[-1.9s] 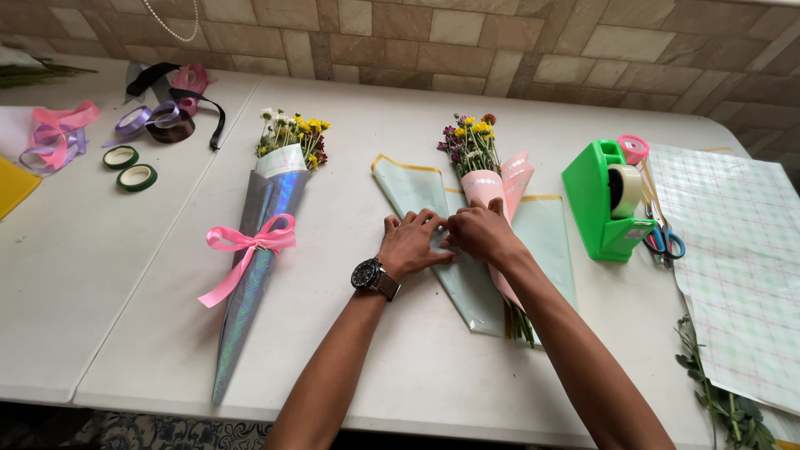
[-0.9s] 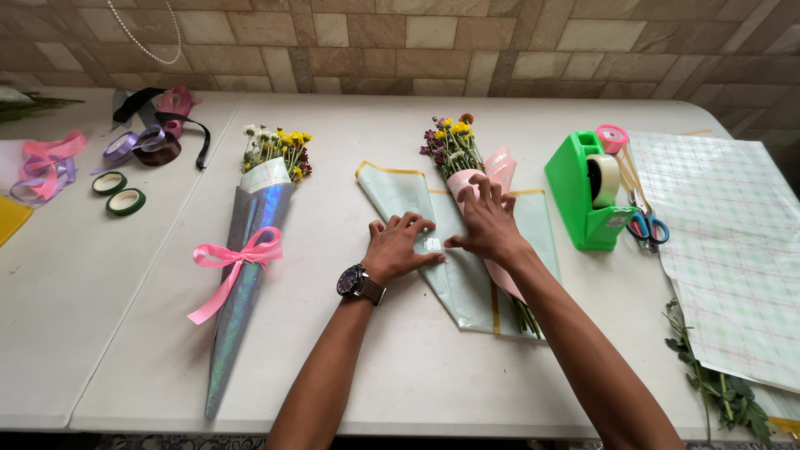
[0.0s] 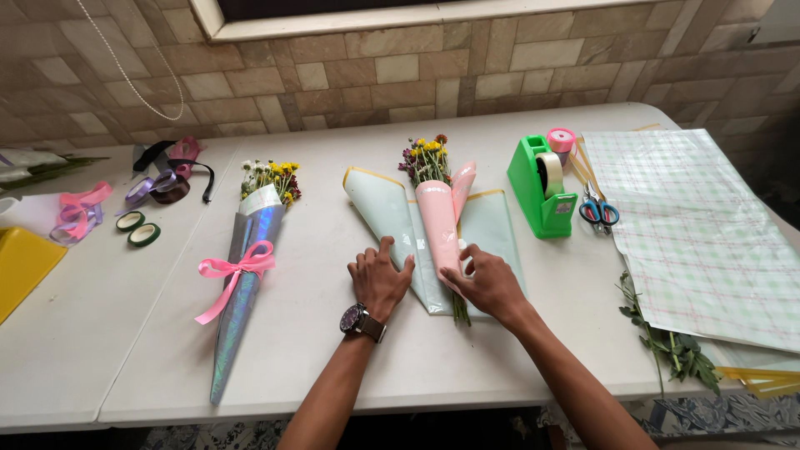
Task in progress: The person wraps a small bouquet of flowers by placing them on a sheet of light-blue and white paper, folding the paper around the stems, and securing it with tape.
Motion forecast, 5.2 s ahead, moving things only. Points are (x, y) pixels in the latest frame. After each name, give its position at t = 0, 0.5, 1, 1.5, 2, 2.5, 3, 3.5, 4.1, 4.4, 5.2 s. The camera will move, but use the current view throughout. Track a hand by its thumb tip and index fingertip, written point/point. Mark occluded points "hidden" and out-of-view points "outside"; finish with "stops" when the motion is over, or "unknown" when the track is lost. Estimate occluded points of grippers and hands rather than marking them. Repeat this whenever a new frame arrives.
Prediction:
flower bouquet in pink wrap: (438, 212) (435, 212) (434, 210) (436, 211) (432, 168) (425, 178) (424, 179) (426, 180) (431, 183) (432, 184) (434, 193)
light-blue wrapping paper with gold edge: (425, 250) (424, 248) (418, 229) (419, 229) (432, 233) (421, 234) (418, 235) (418, 236) (422, 241) (422, 244) (386, 254)
left hand: (411, 256)/(393, 243) (420, 264)/(410, 245) (440, 258)/(427, 235) (458, 274)/(440, 251) (447, 281)/(430, 263) (445, 291)/(432, 272) (440, 293)/(417, 270) (439, 285)/(428, 264) (482, 298)/(450, 285) (487, 309)/(437, 284) (380, 339)/(369, 289)
right hand: (442, 273)/(461, 261) (455, 269)/(519, 246) (470, 266)/(513, 237) (463, 257)/(463, 225) (424, 244)/(431, 239) (418, 262)/(419, 237) (422, 250)/(427, 249) (432, 259)/(424, 236) (430, 235)/(430, 229) (424, 227)/(424, 218) (414, 242)/(394, 219)

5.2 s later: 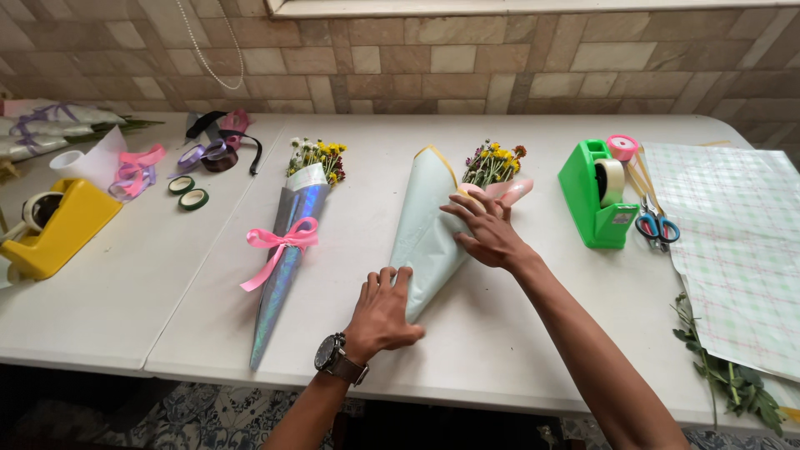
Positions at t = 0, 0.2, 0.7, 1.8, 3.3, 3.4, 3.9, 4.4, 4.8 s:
light-blue wrapping paper with gold edge: (431, 244) (428, 245) (425, 245) (433, 250) (432, 248) (432, 247) (436, 244) (440, 240) (446, 235)
left hand: (417, 328)/(412, 276) (453, 314)/(415, 281) (446, 316)/(420, 290) (441, 320)/(422, 304) (457, 307)/(428, 304) (458, 311)/(427, 282) (452, 298)/(435, 284) (455, 292)/(434, 283) (457, 291)/(438, 282)
right hand: (460, 235)/(442, 210) (449, 236)/(430, 223) (433, 245)/(436, 240) (437, 248)/(442, 238) (427, 256)/(447, 251) (428, 255)/(448, 251) (436, 263)/(446, 248) (443, 257)/(445, 246) (448, 258)/(450, 245)

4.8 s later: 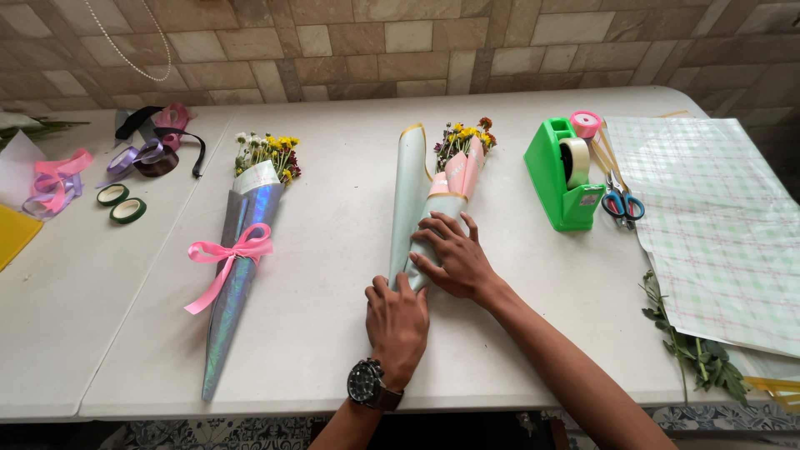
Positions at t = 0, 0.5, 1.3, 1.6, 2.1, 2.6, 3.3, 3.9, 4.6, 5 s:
flower bouquet in pink wrap: (455, 172) (455, 170) (457, 168) (456, 169) (457, 168) (457, 169) (447, 149) (445, 150) (436, 151) (438, 152)
light-blue wrapping paper with gold edge: (410, 231) (432, 230) (439, 229) (439, 230) (441, 229) (447, 223) stops
left hand: (425, 289)/(405, 281) (446, 286)/(412, 255) (423, 234)/(421, 241) (425, 248)/(423, 244) (421, 244)/(428, 238) (436, 244)/(440, 235) (457, 265)/(456, 237) (471, 273)/(457, 246) (484, 277)/(482, 261) (485, 269)/(475, 264)
right hand: (413, 257)/(415, 242) (431, 256)/(429, 242) (437, 282)/(436, 241) (441, 290)/(445, 259) (433, 311)/(433, 258) (436, 306)/(442, 264) (465, 259)/(449, 239) (469, 257)/(463, 253) (483, 328)/(490, 296) (485, 317)/(494, 314)

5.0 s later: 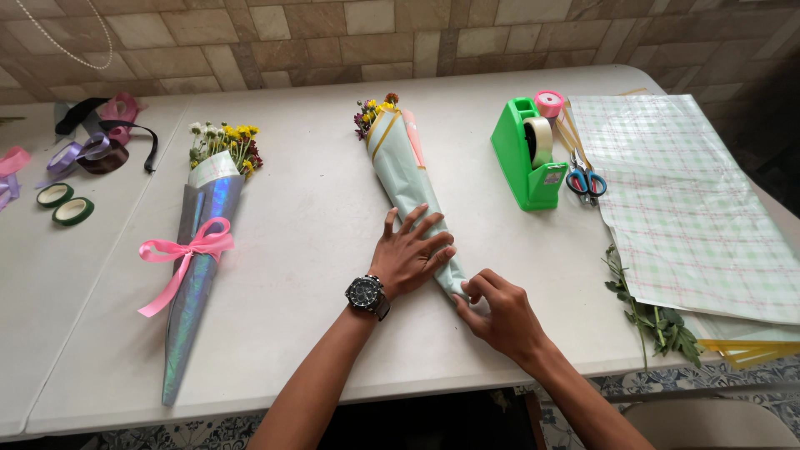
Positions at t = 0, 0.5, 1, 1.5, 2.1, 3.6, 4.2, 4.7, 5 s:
flower bouquet in pink wrap: (401, 134) (406, 134) (402, 137) (394, 136) (382, 135) (324, 155) (312, 168) stops
light-blue wrapping paper with gold edge: (418, 202) (416, 201) (417, 204) (413, 203) (406, 201) (387, 210) (379, 208) stops
left hand: (454, 251)/(445, 247) (456, 245)/(448, 242) (456, 240)/(450, 237) (454, 234)/(449, 238) (449, 232)/(444, 236) (429, 219)/(422, 221) (438, 215)/(429, 220) (437, 219)/(423, 225) (451, 239)/(431, 228)
right hand: (455, 298)/(464, 295) (457, 300)/(465, 310) (459, 304)/(465, 308) (455, 318)/(466, 318) (446, 275)/(460, 268) (469, 252)/(471, 251) (453, 230)/(460, 237) (454, 232)/(461, 244) (457, 232)/(465, 244)

